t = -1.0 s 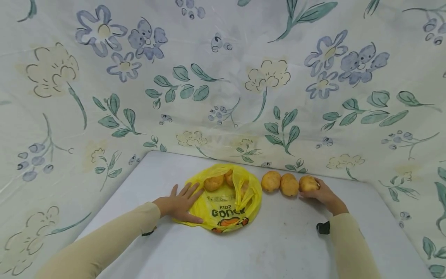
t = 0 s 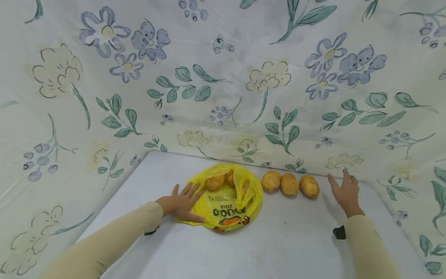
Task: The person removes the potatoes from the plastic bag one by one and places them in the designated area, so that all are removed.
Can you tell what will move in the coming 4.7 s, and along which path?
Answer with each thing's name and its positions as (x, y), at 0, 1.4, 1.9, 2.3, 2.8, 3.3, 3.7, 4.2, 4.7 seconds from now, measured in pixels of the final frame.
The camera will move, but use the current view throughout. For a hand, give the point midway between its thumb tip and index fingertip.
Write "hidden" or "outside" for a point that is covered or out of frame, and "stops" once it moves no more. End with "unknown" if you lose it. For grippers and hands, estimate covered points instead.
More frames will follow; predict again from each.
right hand: (323, 172) (319, 177) (312, 174) (304, 168) (289, 168) (273, 173) (260, 176) (250, 179) (234, 183)

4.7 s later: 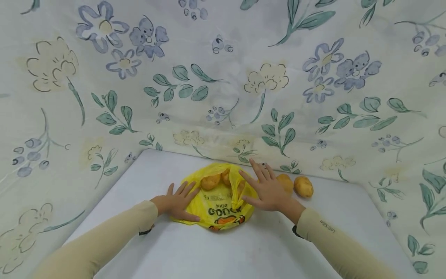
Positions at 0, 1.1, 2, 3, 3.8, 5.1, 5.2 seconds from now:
right hand: (230, 183) (193, 200) (194, 204) (195, 207) (207, 193) (226, 191) (226, 192)

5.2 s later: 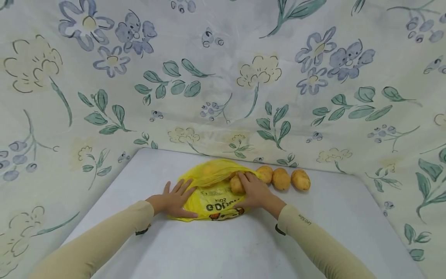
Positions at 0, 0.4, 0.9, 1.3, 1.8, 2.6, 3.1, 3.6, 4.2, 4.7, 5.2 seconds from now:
yellow-brown potato: (238, 184) (237, 188) (233, 197) (233, 194) (234, 193) (233, 194) (229, 194) (215, 199) (209, 201) stops
yellow plastic bag: (214, 191) (214, 191) (215, 190) (215, 190) (214, 190) (213, 190) (211, 191) (202, 193) stops
right hand: (223, 188) (221, 189) (214, 194) (211, 188) (217, 186) (217, 192) (214, 194) (200, 197) (194, 202) (193, 203) (196, 206)

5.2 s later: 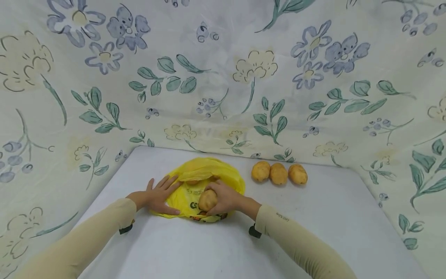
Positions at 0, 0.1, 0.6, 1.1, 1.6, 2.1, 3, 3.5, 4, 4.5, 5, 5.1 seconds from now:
yellow-brown potato: (208, 201) (207, 200) (207, 202) (208, 199) (215, 187) (228, 180) (245, 178) (252, 177) (257, 177) (259, 178) (264, 176) (264, 177)
right hand: (194, 203) (194, 204) (193, 202) (193, 200) (199, 185) (211, 178) (228, 177) (234, 176) (239, 176) (242, 176) (246, 173) (247, 173)

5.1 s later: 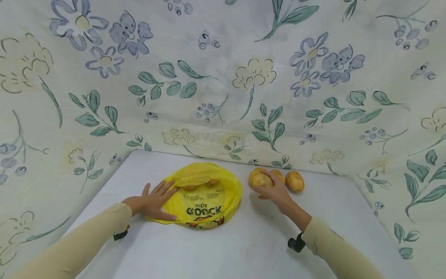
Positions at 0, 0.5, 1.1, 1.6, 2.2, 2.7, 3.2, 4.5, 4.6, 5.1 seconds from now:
yellow-brown potato: (261, 183) (259, 191) (256, 191) (257, 195) (257, 195) (256, 196) (256, 196) stops
right hand: (245, 178) (244, 182) (240, 190) (240, 194) stops

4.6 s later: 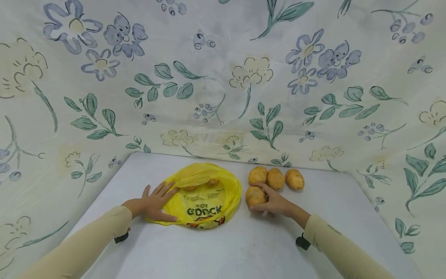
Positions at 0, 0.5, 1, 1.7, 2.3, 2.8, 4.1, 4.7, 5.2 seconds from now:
right hand: (240, 193) (242, 194) (254, 182) (269, 176) (278, 175) (277, 173) (255, 174) (232, 176) unknown

